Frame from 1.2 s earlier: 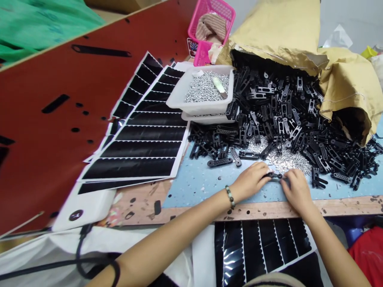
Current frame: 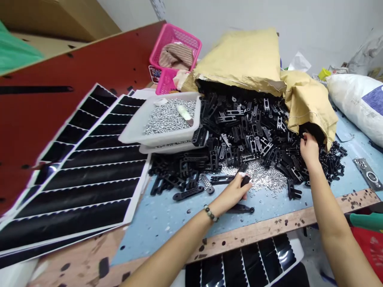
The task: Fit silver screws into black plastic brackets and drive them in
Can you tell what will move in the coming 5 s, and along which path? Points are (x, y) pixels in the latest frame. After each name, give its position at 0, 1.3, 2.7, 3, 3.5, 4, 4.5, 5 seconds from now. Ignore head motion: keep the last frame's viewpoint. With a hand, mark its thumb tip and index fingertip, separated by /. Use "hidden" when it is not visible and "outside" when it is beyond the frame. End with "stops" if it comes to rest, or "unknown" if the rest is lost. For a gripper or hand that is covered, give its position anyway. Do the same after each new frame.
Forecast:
black plastic bracket: (244, 181) (233, 202) (234, 201) (231, 206) (237, 214) stops
black plastic bracket: hidden hidden hidden hidden (221, 180) (242, 181) (255, 176) (246, 182)
left hand: (253, 182)/(251, 180) (256, 190)/(254, 192) (243, 197)/(248, 197) (244, 197)/(249, 198) (232, 199)/(239, 189) (243, 183)/(244, 181) (253, 176)/(253, 169) (255, 191)/(253, 185)
right hand: (302, 140)/(302, 135) (256, 185)/(255, 181) (254, 202)/(250, 200) (253, 204)/(250, 203) (244, 170)/(238, 164) (294, 151)/(292, 148) (274, 160)/(275, 155) (258, 176)/(257, 169)

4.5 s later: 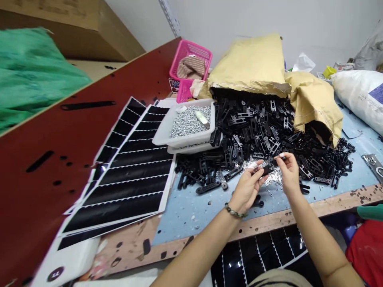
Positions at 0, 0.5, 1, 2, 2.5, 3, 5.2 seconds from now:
black plastic bracket: (265, 170) (257, 175) (259, 181) (258, 190) (255, 195) (249, 199) (249, 199)
left hand: (263, 170)/(262, 163) (265, 182)/(263, 178) (267, 182)/(260, 186) (262, 189)/(266, 189) (254, 193)/(258, 192) (258, 171)/(260, 163) unknown
right hand: (282, 155)/(282, 151) (267, 169)/(266, 163) (269, 178)/(266, 178) (269, 194)/(266, 192) (279, 181)/(277, 174) (278, 161)/(279, 153) unknown

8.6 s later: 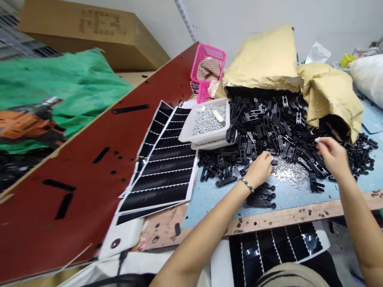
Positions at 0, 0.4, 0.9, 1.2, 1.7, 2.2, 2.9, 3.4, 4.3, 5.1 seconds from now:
black plastic bracket: (261, 205) (261, 205) (261, 205) (261, 205) (261, 205) (261, 205) (261, 205) (261, 205) (257, 202) (263, 192)
black plastic bracket: (260, 200) (260, 200) (260, 200) (260, 200) (260, 200) (260, 200) (260, 200) (260, 200) (257, 196) (261, 187)
black plastic bracket: (262, 195) (262, 195) (262, 195) (262, 195) (262, 195) (262, 195) (262, 195) (262, 195) (258, 191) (261, 183)
black plastic bracket: (264, 188) (264, 188) (264, 188) (264, 188) (264, 188) (264, 188) (264, 188) (264, 188) (259, 185) (263, 179)
black plastic bracket: (272, 162) (267, 161) (274, 163) (274, 168) (272, 177) (269, 173) (272, 181) (271, 184) (255, 181) (262, 176)
left hand: (270, 166)/(274, 164) (270, 164)/(269, 166) (280, 166)/(280, 161) (278, 170)/(275, 174) (278, 181)/(275, 183) (271, 177)/(267, 180) (275, 180)/(276, 182) (272, 178)/(273, 182) (252, 184)/(256, 173) unknown

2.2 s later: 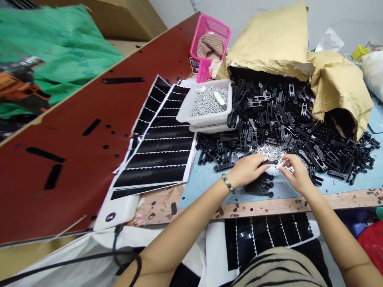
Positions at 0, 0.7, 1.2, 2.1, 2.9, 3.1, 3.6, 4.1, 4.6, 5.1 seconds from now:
black plastic bracket: (260, 193) (260, 193) (260, 193) (255, 189) (263, 181) (261, 191) stops
black plastic bracket: (259, 189) (259, 189) (259, 189) (254, 184) (258, 176) (259, 185) stops
black plastic bracket: (262, 185) (262, 185) (262, 185) (255, 179) (259, 172) (262, 181) stops
black plastic bracket: (264, 178) (264, 178) (264, 178) (257, 173) (260, 168) (264, 176) stops
black plastic bracket: (267, 163) (269, 171) (268, 173) (254, 169) (262, 165) (265, 171) stops
left hand: (270, 166)/(266, 169) (273, 169)/(274, 172) (271, 168)/(271, 171) (250, 172)/(255, 161) unknown
right hand: (280, 171)/(279, 163) (279, 175)/(275, 174) (278, 177)/(273, 176) (259, 198)/(265, 169) (278, 178)/(278, 168) (300, 163)/(296, 159) (296, 157)/(295, 159) (292, 158)/(293, 160) (275, 167)/(276, 168) (271, 172)/(268, 174)

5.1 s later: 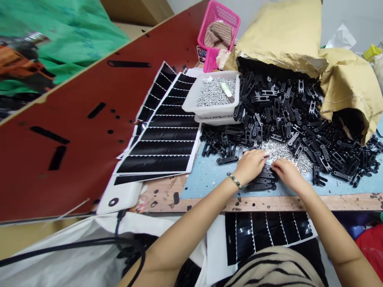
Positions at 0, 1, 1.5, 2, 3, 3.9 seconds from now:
left hand: (266, 160)/(268, 160) (269, 159)/(270, 160) (260, 172)/(263, 173) (265, 182)/(265, 186) (264, 158)/(267, 157) (267, 172)/(267, 156)
right hand: (274, 168)/(271, 170) (287, 156)/(284, 156) (272, 175)/(267, 177) (279, 166)/(274, 165) (278, 151)/(275, 153) (269, 188)/(268, 190)

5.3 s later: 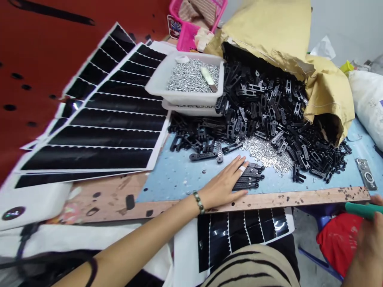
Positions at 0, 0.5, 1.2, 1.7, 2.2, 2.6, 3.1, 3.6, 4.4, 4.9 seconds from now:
green electric screwdriver: (365, 210) (313, 164) (286, 157) (284, 161) (285, 157) (285, 162) (282, 158) (290, 169) (287, 170) (286, 177)
right hand: (375, 211)/(381, 203) (299, 158)/(303, 152) (267, 157)/(267, 153) (271, 160)/(271, 155) (266, 158)/(267, 155) (264, 163)/(262, 157) (256, 162)/(257, 159) (266, 171)/(267, 166) (261, 174)/(263, 170) (259, 180)/(260, 174)

